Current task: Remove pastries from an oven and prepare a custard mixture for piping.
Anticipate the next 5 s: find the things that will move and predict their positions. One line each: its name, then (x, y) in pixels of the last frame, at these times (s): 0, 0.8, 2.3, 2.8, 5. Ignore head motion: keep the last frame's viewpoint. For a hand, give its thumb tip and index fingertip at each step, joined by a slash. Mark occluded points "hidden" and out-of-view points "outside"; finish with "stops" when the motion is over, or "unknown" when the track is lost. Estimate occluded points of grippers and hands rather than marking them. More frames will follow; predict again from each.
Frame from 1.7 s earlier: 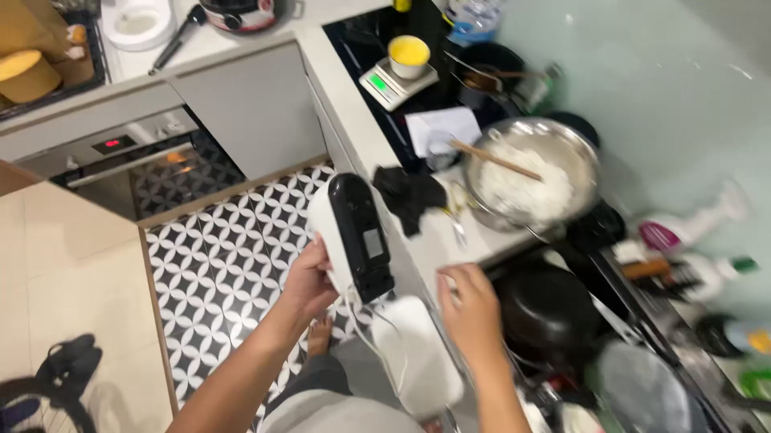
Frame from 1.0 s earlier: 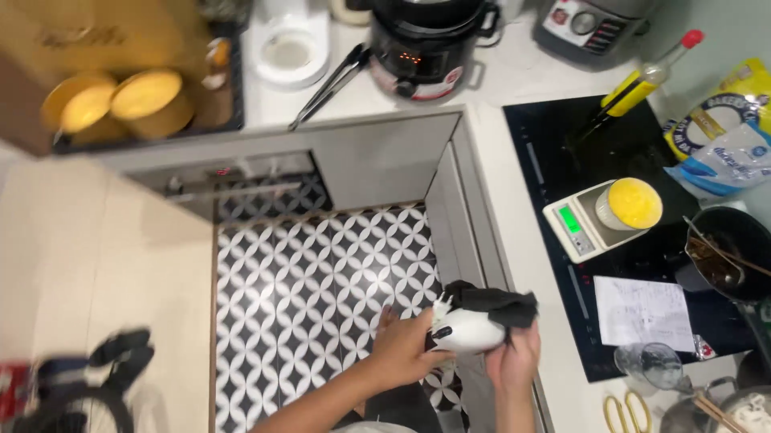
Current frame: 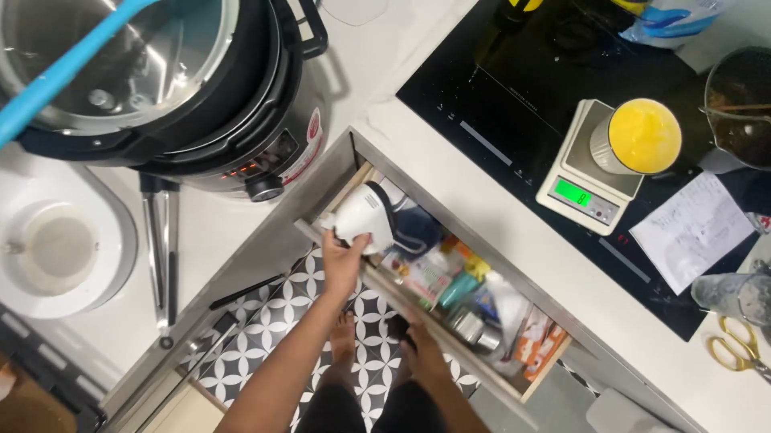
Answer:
white and black hand mixer: (365, 216) (350, 196) hidden hidden hidden
black cloth: (400, 328) hidden (347, 421) (362, 401) hidden
deep grey storage drawer: (434, 301) (416, 255) (388, 166) stops
glass oven door: (217, 331) (217, 331) (244, 396) stops
left hand: (367, 235)/(354, 222) (410, 286)/(391, 260) (267, 423)/(268, 419) (284, 419)/(285, 414) (189, 346)/(183, 344)
right hand: (404, 342)/(410, 323) (463, 346)/(457, 337) (348, 417)/(349, 407) (356, 389)/(358, 381) unknown

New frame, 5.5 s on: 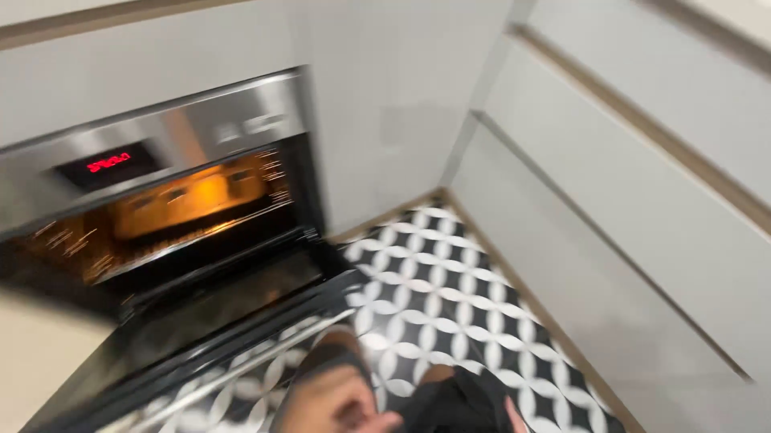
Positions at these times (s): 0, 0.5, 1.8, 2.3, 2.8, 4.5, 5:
black cloth: (470, 403) outside outside outside outside hidden (518, 243)
grey cutlery drawer: (675, 90) (675, 90) outside outside outside hidden (602, 38)
wooden-handled metal spatula: hidden hidden hidden (757, 86) (696, 122) hidden (376, 253)
left hand: (387, 422)/(367, 411) outside/(751, 65) (704, 71)/(739, 21) (655, 90)/(647, 69) (745, 207)/(736, 209) outside (523, 282)/(508, 282)
right hand: (495, 415)/(485, 399) outside outside outside/(759, 332) outside/(768, 302) unknown

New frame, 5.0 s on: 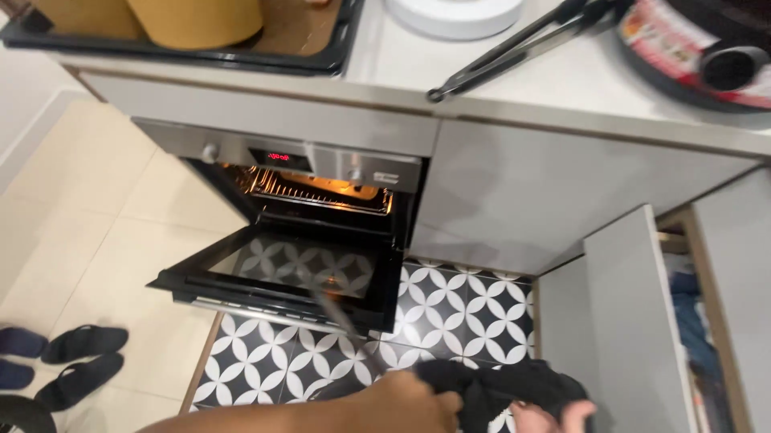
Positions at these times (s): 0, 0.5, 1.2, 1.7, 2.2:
black cloth: (506, 390) outside outside outside outside
glass oven door: (295, 271) (280, 289) (282, 333) stops
wooden-handled metal spatula: (355, 337) (206, 382) outside outside outside
left hand: outside/(429, 423) (290, 350)/(294, 318) outside outside outside
right hand: (514, 419)/(518, 387) outside outside outside outside

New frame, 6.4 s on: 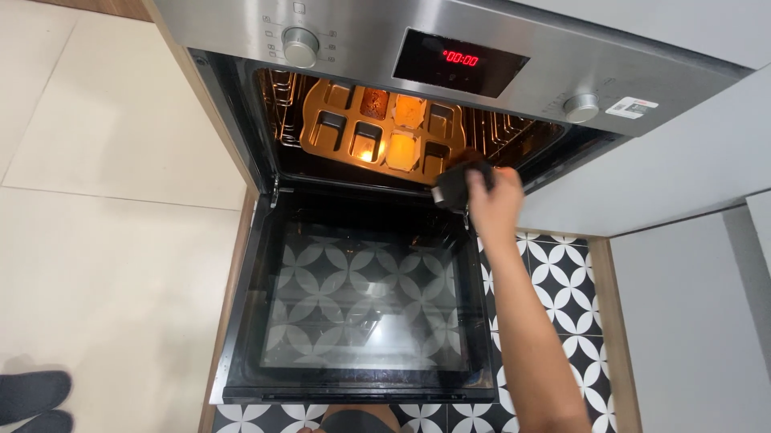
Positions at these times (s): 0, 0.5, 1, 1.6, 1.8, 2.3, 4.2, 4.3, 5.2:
black cloth: (459, 184) (441, 204) (428, 239) (453, 358) (470, 329) (364, 397) (435, 208) (442, 208) outside
wooden-handled metal spatula: hidden hidden hidden (264, 404) (227, 428) outside hidden hidden hidden
mini loaf pan with pastries: (383, 130) (385, 131) (388, 133) (388, 133) (388, 133) (388, 133) (389, 136) (396, 136) (582, 416)
right hand: (473, 176)/(482, 176) (461, 160)/(457, 184) (467, 215)/(455, 222) (485, 360)/(487, 351) (536, 305)/(518, 279) (401, 405)/(403, 359) (440, 173)/(434, 180) (443, 175)/(434, 183) outside

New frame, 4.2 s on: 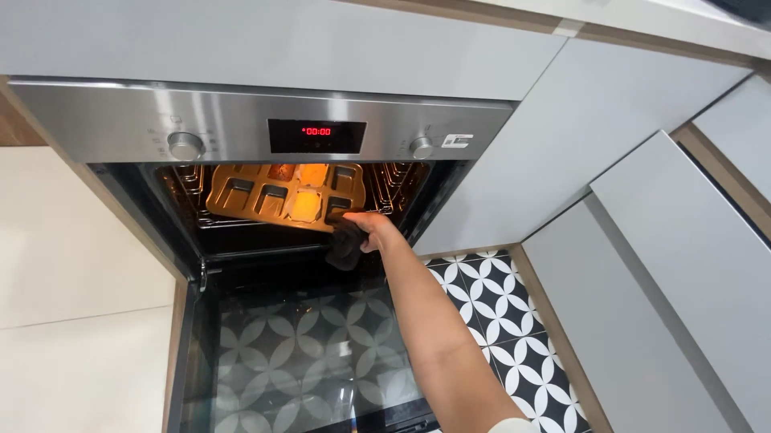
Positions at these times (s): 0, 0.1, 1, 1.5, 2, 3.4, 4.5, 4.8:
black cloth: (346, 244) (351, 243) outside outside outside outside outside outside
glass oven door: (307, 355) (307, 355) (307, 355) outside (282, 313) (365, 198) stops
mini loaf pan with pastries: (287, 192) (292, 191) (450, 363) outside outside outside outside outside
right hand: (340, 214)/(339, 221) (343, 214)/(339, 223) outside outside outside outside unknown

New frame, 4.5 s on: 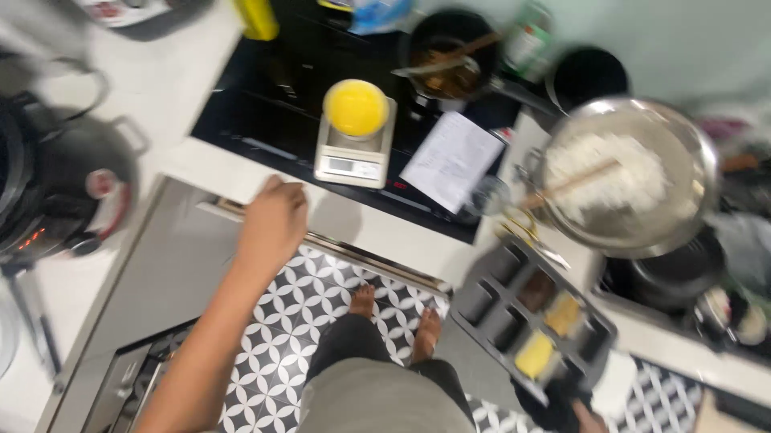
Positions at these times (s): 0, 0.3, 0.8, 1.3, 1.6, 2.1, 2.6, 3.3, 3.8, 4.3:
black cloth: (552, 404) (553, 401) (559, 396) (558, 395) (560, 394) (561, 393) (558, 394) (570, 388) (576, 368) (566, 374)
wooden-handled metal spatula: (431, 303) (454, 292) (561, 320) (564, 312) (554, 306) (594, 350) (602, 372) (625, 373) (506, 333) (534, 314)
mini loaf pan with pastries: (520, 315) (519, 313) (522, 313) (522, 312) (523, 311) (523, 311) (521, 310) (529, 310) (527, 298) (527, 296)
left hand: (304, 201)/(305, 191) (455, 293)/(460, 283) (564, 326)/(558, 322) (567, 314)/(559, 309) (554, 308)/(548, 305) (589, 358)/(593, 351) (605, 363)/(610, 358) (621, 368)/(629, 363) (530, 353)/(529, 349) (549, 337)/(533, 335)

